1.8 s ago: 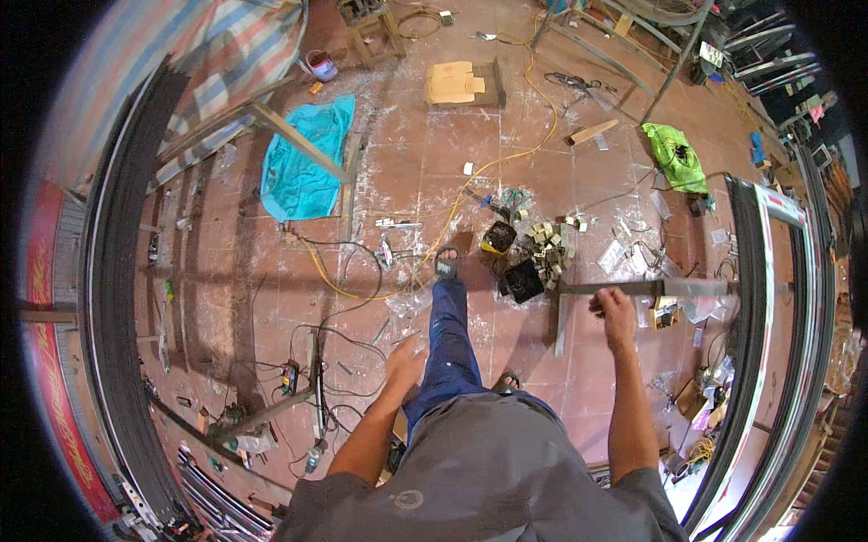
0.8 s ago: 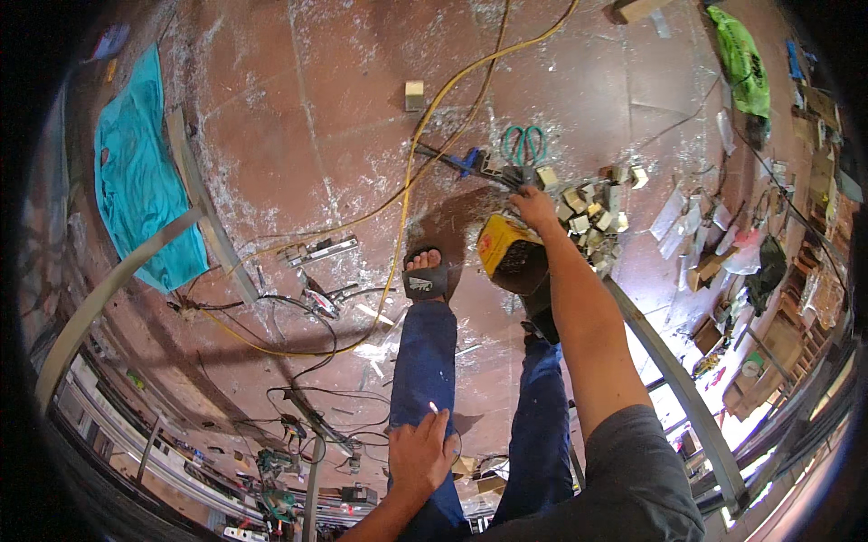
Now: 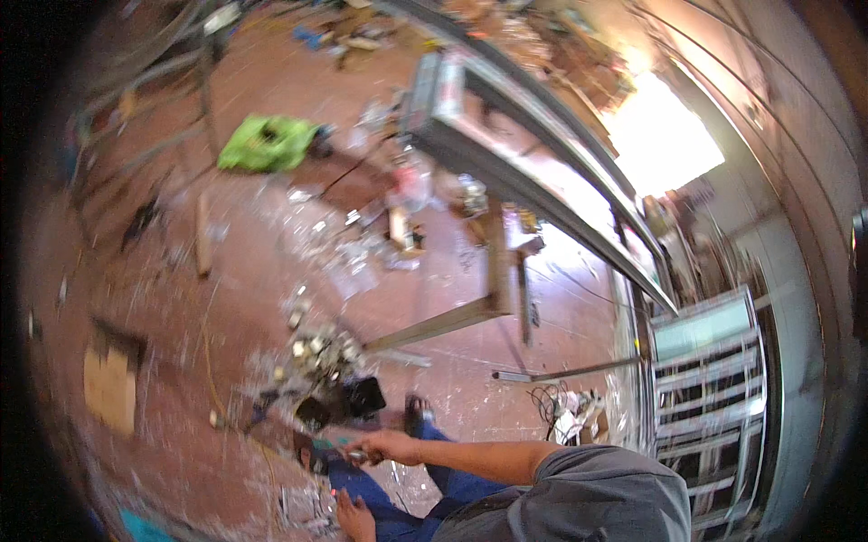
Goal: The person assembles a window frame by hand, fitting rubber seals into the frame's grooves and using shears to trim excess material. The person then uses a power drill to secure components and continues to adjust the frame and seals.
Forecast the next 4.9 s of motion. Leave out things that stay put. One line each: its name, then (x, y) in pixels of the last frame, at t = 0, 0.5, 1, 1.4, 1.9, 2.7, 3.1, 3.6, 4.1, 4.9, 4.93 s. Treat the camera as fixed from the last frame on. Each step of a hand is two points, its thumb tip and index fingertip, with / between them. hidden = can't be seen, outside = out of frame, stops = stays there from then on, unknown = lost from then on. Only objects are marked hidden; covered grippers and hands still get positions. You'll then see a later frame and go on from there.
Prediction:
green-handled shears: (336, 449) (520, 455) (598, 469) (616, 445) (642, 433) (670, 387) (677, 366) (672, 338) (667, 334) (673, 345) (673, 344)
black rubber seal strip: (350, 172) (350, 172) (350, 172) (350, 172) (350, 172) (350, 172) (350, 172) (350, 172) (350, 172) (678, 324) (677, 325)
cigarette: (335, 493) (360, 487) (517, 415) (591, 366) (669, 368) (681, 352) (710, 325) (721, 320) hidden hidden hidden
left hand: (361, 498)/(344, 490) (378, 482)/(360, 470) (528, 415)/(514, 407) (597, 368)/(588, 361) (668, 376)/(666, 371) (682, 361)/(681, 355) (712, 331)/(710, 328) (724, 324)/(727, 320) (723, 326)/(724, 322) (670, 331)/(667, 331) (670, 331)/(666, 332)
right hand: (366, 451)/(349, 451) (531, 438)/(519, 438) (607, 444)/(598, 446) (623, 439)/(609, 437) (646, 437)/(642, 429) (670, 387)/(666, 388) (676, 366)/(671, 367) (672, 338)/(666, 341) (667, 334)/(662, 336) (675, 344)/(670, 347) (676, 344)/(671, 348)

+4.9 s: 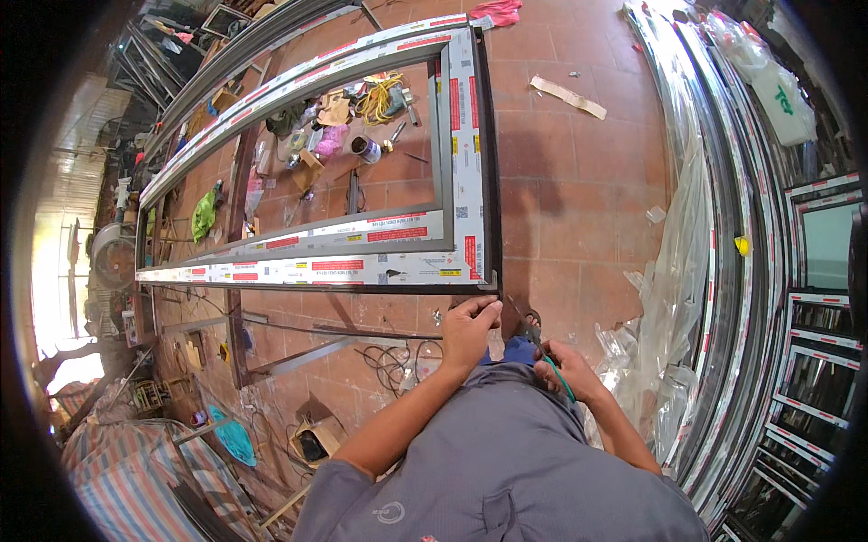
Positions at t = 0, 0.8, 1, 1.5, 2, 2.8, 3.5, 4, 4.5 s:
green-handled shears: (542, 352) (546, 342) (549, 341) (546, 344) (547, 344) (548, 339) stops
black rubber seal strip: (319, 328) (331, 322) (331, 326) (330, 328) (333, 327) stops
right hand: (533, 363)/(538, 360) (540, 351)/(539, 361) (542, 349)/(543, 362) (542, 338)/(535, 357) (544, 336)/(533, 357) (536, 344)/(546, 355) (533, 353)/(550, 351) (536, 352)/(551, 345) (538, 350)/(552, 342)

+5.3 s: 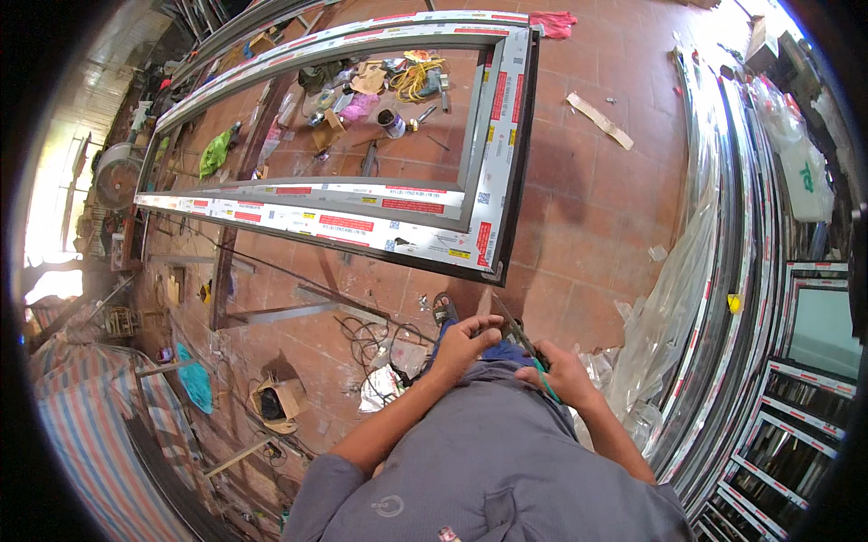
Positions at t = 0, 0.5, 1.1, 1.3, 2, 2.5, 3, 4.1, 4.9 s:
green-handled shears: (530, 352) (403, 320) (431, 224) (434, 223) (422, 222) (414, 221) (406, 223) (408, 233) (386, 248)
black rubber seal strip: (325, 289) (294, 272) (278, 243) (287, 262) (271, 261) (263, 263) (263, 254) (270, 246) (274, 219)
left hand: (499, 325)/(501, 326) (392, 283)/(405, 304) (433, 230)/(429, 217) (434, 231)/(432, 219) (429, 229)/(432, 212) (426, 227)/(428, 213) (426, 231)/(424, 210) (428, 235)/(425, 208) (411, 253)/(408, 224)
right hand: (514, 373)/(532, 357) (521, 293)/(515, 287) (518, 275)/(513, 281) (522, 276)/(517, 284) (524, 262)/(511, 272) (524, 241)/(512, 246) (515, 230)/(507, 240) (523, 211)/(521, 226) (508, 209)/(502, 220)

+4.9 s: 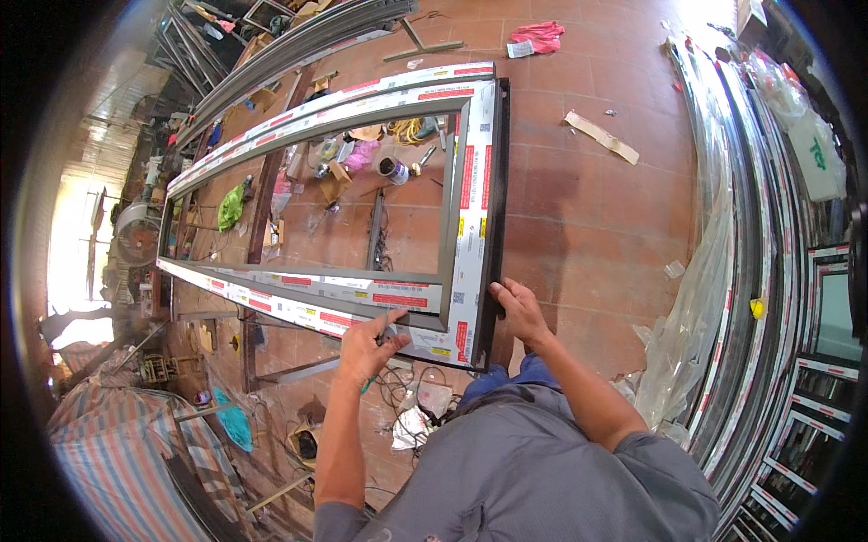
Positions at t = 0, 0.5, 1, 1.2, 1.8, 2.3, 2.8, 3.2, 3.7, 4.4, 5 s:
green-handled shears: (381, 340) (373, 352) (372, 352) (371, 354) (368, 359) (371, 355) (368, 360) (371, 364) (375, 359) (379, 342) (380, 345)
black rubber seal strip: (278, 327) (278, 319) (276, 324) (276, 331) (271, 340) (267, 340) hidden hidden hidden (274, 344) (277, 332)
right hand: (494, 288)/(490, 297) (490, 285)/(489, 294) (487, 269)/(488, 277) (491, 259)/(488, 268) (491, 241)/(490, 251) (492, 234)/(488, 238) (496, 180)/(492, 184) (501, 111)/(499, 122) (502, 117)/(502, 129) (501, 174)/(500, 184) (505, 160)/(503, 169)

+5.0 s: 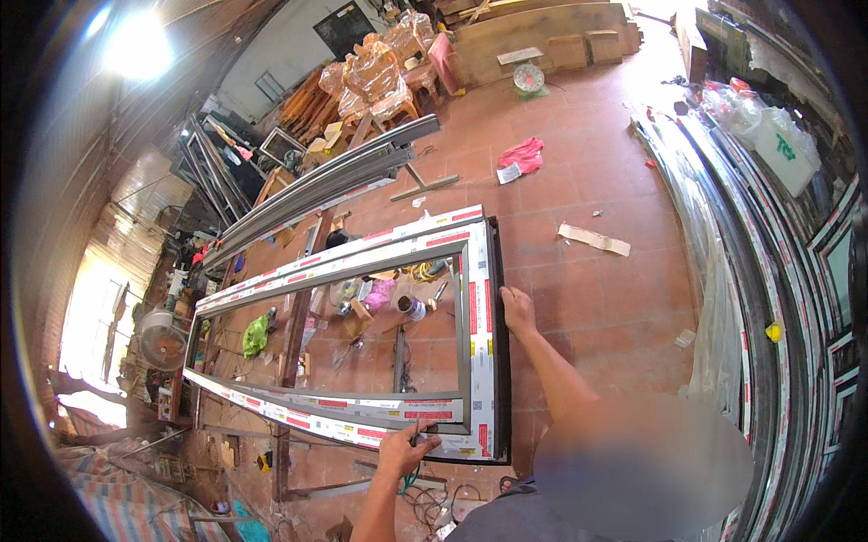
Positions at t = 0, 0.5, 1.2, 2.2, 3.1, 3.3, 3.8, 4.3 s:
green-handled shears: (412, 454) (409, 456) (411, 447) (395, 456) (375, 443) (372, 443) (340, 467) (315, 463)
black rubber seal strip: (319, 442) (323, 452) (329, 466) (304, 457) (299, 462) (304, 458) (279, 451) (258, 446)
left hand: (440, 442)/(431, 423) (432, 449)/(424, 430) (441, 444)/(432, 424) (420, 427)/(429, 430) (397, 448)/(397, 418) (391, 454)/(391, 430) (329, 446)/(335, 441) (306, 453)/(309, 448)
right hand: (503, 288)/(504, 296) (495, 229)/(495, 238) (516, 402)/(515, 413) (506, 449)/(514, 434) (386, 460)/(392, 436) (390, 452)/(394, 429) (356, 477)/(385, 466) (328, 480)/(353, 463)

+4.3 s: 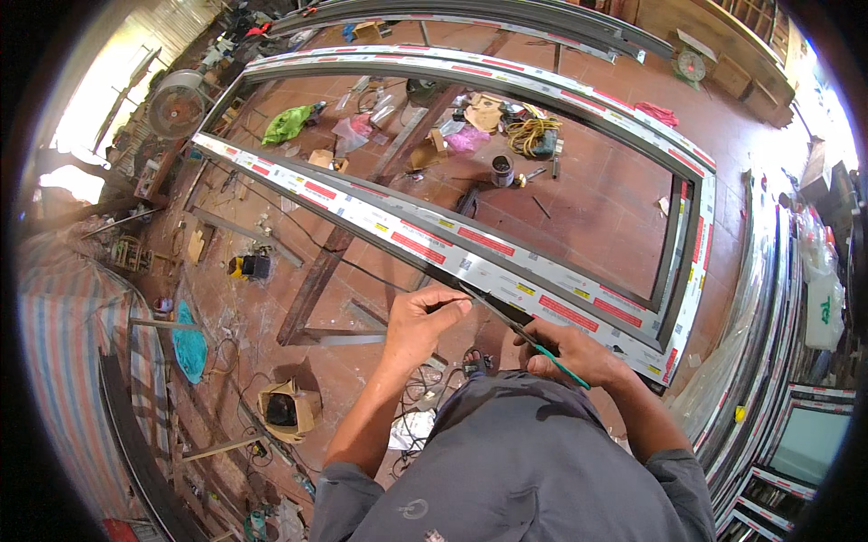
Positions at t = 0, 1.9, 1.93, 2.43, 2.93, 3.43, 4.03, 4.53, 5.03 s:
green-handled shears: (532, 340) (628, 313) (644, 311) (694, 272) stops
black rubber seal strip: (359, 270) (360, 273) (360, 272) (455, 335) (426, 289) (460, 314) (452, 255) (421, 245) (431, 279)
left hand: (466, 308)/(468, 300) (427, 335)/(426, 338) (424, 338)/(423, 340) (458, 339)/(458, 335) (526, 337)/(527, 329) (385, 270)/(388, 267) (357, 168)/(359, 183) (350, 162)/(353, 173) (361, 198)/(357, 207)
right hand: (524, 368)/(522, 342) (611, 307)/(633, 302) (632, 300)/(652, 298) (689, 284)/(706, 273) (536, 331)/(535, 316) (654, 405)/(652, 396) (580, 364)/(570, 363) (554, 347)/(544, 350) (565, 355)/(557, 349)

